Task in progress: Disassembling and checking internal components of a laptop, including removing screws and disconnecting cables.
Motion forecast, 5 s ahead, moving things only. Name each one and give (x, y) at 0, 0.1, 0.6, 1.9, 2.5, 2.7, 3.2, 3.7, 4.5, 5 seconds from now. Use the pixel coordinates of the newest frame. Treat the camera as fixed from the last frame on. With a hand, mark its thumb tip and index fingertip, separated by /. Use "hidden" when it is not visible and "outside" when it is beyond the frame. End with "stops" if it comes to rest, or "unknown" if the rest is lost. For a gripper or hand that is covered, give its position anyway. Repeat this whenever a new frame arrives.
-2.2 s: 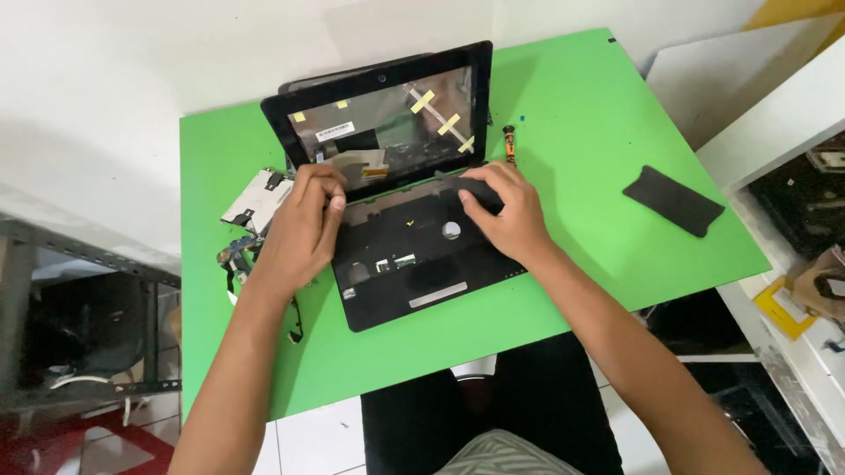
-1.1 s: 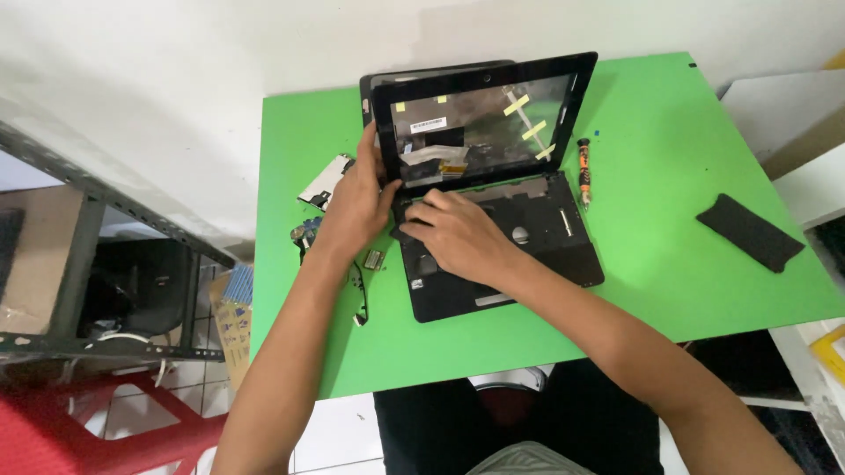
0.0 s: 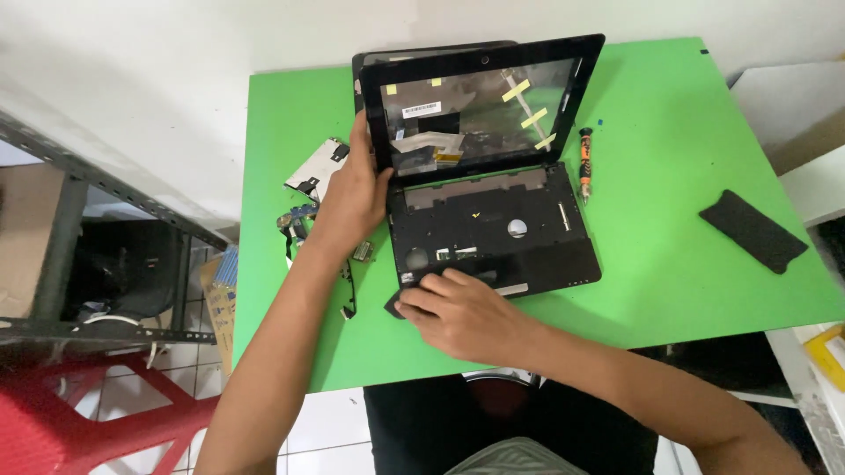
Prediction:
black cleaning cloth: (400, 303) (410, 291) (424, 263) (470, 293) (489, 300) (538, 290) (509, 291) (562, 281) (516, 294) (542, 295)
left hand: (385, 173)/(363, 109) (386, 176)/(366, 115) (385, 173)/(369, 115) (396, 173)/(380, 113) (395, 175)/(379, 116) (396, 175)/(379, 116) (403, 174)/(382, 118) (397, 179)/(376, 113) stops
right hand: (416, 311)/(406, 302) (421, 296)/(413, 290) (431, 270)/(423, 271) (495, 312)/(466, 302) (474, 317)/(455, 309) (549, 305)/(522, 303) (490, 302)/(481, 310) (563, 291)/(548, 294) (504, 305)/(499, 313) (543, 306)/(529, 314)

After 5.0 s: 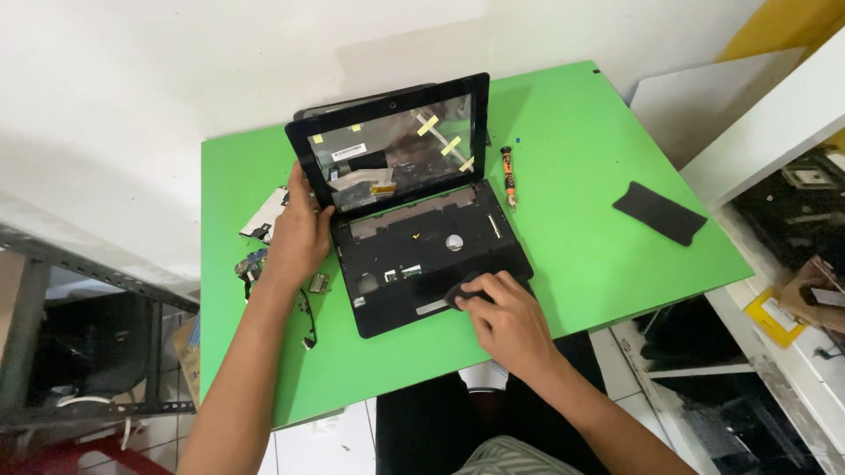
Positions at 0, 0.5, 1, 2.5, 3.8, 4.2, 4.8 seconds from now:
black cleaning cloth: (470, 290) (427, 297) (475, 283) (432, 197) (436, 195) (512, 148) (511, 205)
left hand: (326, 209)/(298, 157) (330, 209)/(299, 159) (330, 211)/(299, 161) (386, 238)/(390, 217) (386, 218)/(395, 201) (449, 233)/(447, 227) (468, 250)/(471, 235)
right hand: (472, 300)/(463, 309) (421, 309)/(418, 320) (476, 293)/(467, 301) (443, 209)/(425, 212) (446, 195)/(430, 185) (522, 150)/(516, 128) (512, 230)/(498, 211)

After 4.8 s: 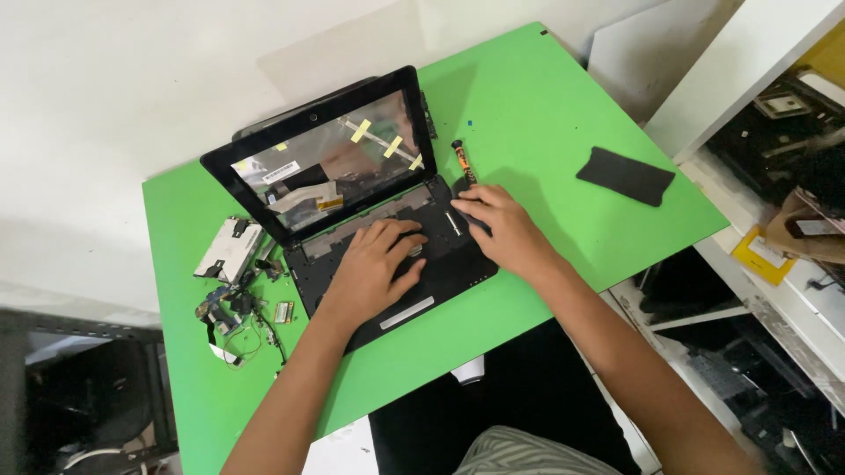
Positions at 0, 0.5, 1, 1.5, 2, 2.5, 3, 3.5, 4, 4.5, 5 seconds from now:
black cleaning cloth: (467, 198) (489, 242) (463, 263) (484, 262) (482, 260) (486, 253) (411, 288) (431, 279) (362, 244) (371, 242) (382, 234)
left hand: (423, 259)/(425, 241) (424, 262)/(426, 243) (422, 262)/(424, 243) (424, 263)/(423, 246) (423, 262)/(423, 245) (422, 260)/(422, 246) (375, 244)/(377, 227) (338, 237)/(360, 222) (328, 233)/(349, 214) (328, 235)/(349, 215) (340, 235)/(354, 224)
right hand: (473, 224)/(454, 206) (489, 258)/(478, 241) (476, 294)/(453, 286) (501, 280)/(473, 281) (502, 279)/(481, 285) (509, 273)/(480, 268) (425, 323)/(405, 296) (446, 288)/(420, 281) (390, 260)/(367, 255) (390, 250)/(365, 245) (396, 239)/(376, 231)

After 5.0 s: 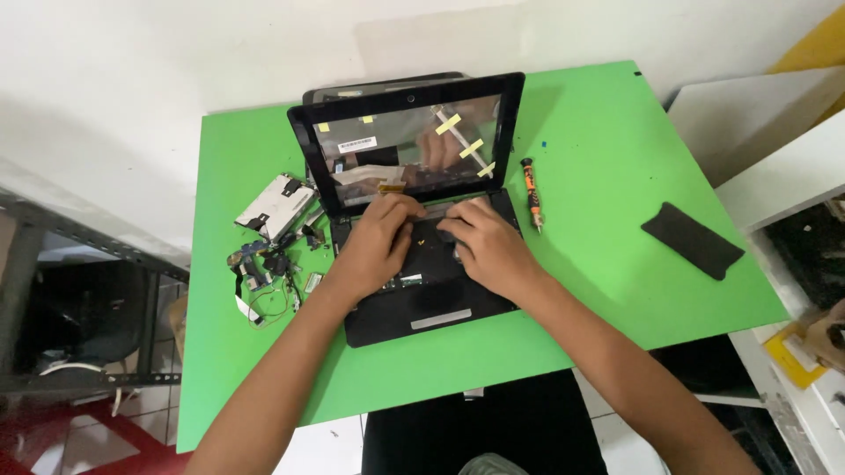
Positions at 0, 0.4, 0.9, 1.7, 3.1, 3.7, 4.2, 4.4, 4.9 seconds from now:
black cleaning cloth: (446, 234) (473, 234) (472, 235) (475, 237) (450, 253) (533, 235) (569, 315) (557, 289) (503, 292)
orange and black screwdriver: (532, 194) (532, 194) (532, 194) (532, 194) (532, 194) (537, 180) (558, 139) (573, 150) (533, 159)
left hand: (407, 225)/(426, 217) (420, 241)/(421, 240) (424, 245)/(423, 243) (418, 232)/(410, 237) (363, 205)/(364, 171) (405, 221)/(403, 196) (561, 364)/(570, 313) (565, 379)/(574, 323) (474, 256)/(507, 240)
right hand: (458, 242)/(441, 229) (477, 236)/(461, 228) (477, 234)/(461, 227) (477, 235)/(463, 230) (447, 275)/(434, 236) (532, 198)/(549, 194) (556, 165)/(560, 143) (565, 169)/(574, 153) (527, 175)/(549, 157)

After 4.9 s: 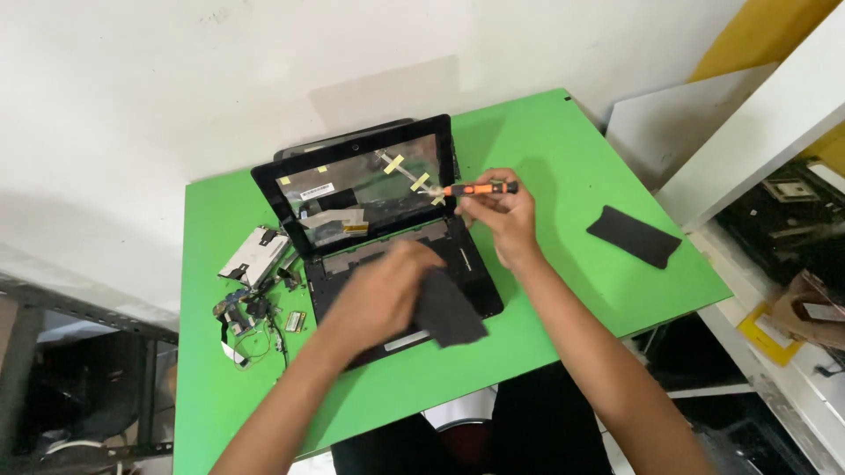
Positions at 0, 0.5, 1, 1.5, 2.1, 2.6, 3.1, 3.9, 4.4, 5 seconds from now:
black cleaning cloth: (446, 306) (286, 237) (286, 207) (307, 216) (319, 219) (317, 220) (316, 219) (315, 220) (334, 255) (334, 252)
orange and black screwdriver: (473, 189) (413, 223) (408, 237) (419, 208) (437, 191) (437, 191) (431, 197) (426, 202) (414, 195) (423, 186)
left hand: (417, 277)/(443, 259) (281, 241)/(268, 224) (276, 227)/(263, 216) (301, 233)/(287, 218) (311, 239)/(298, 221) (309, 238)/(296, 222) (307, 237)/(294, 222) (304, 235)/(293, 223) (318, 267)/(320, 251) (321, 262)/(322, 247)
right hand: (465, 202)/(482, 185) (413, 219)/(416, 216) (429, 245)/(409, 235) (437, 215)/(428, 198) (452, 200)/(449, 186) (453, 204)/(447, 193) (448, 208)/(442, 198) (446, 213)/(437, 204) (436, 203)/(428, 194) (443, 195)/(434, 185)

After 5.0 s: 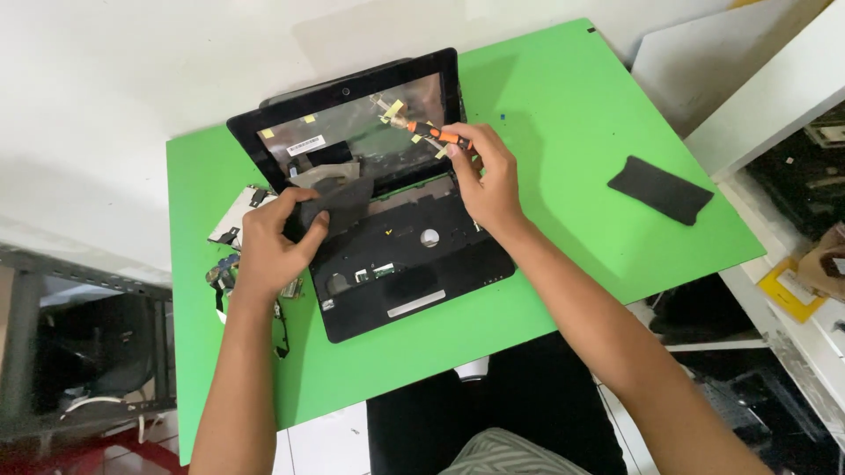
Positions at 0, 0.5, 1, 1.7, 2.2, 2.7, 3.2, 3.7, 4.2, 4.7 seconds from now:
black cleaning cloth: (333, 208) (374, 236) (401, 244) (401, 244) (401, 244) (408, 246) (388, 220) (382, 234) (387, 229) (389, 227)
orange and black screwdriver: (430, 132) (447, 125) (427, 146) (437, 175) (444, 168) (446, 166) (449, 168) (463, 157) (459, 161) (444, 177)
left hand: (320, 220)/(320, 203) (366, 241)/(367, 200) (362, 226)/(364, 210) (346, 216)/(341, 178) (352, 210)/(329, 200) (386, 266)/(385, 233) (387, 254)/(377, 204) (387, 265)/(377, 213) (381, 247)/(385, 208) (388, 244)/(386, 224)
right hand: (454, 142)/(443, 130) (465, 140)/(457, 125) (447, 156)/(439, 145) (443, 165)/(439, 164) (452, 157)/(446, 156) (468, 149)/(474, 131) (468, 153)/(474, 142) (484, 143)/(488, 131) (479, 142)/(482, 130) (458, 156)/(460, 141)

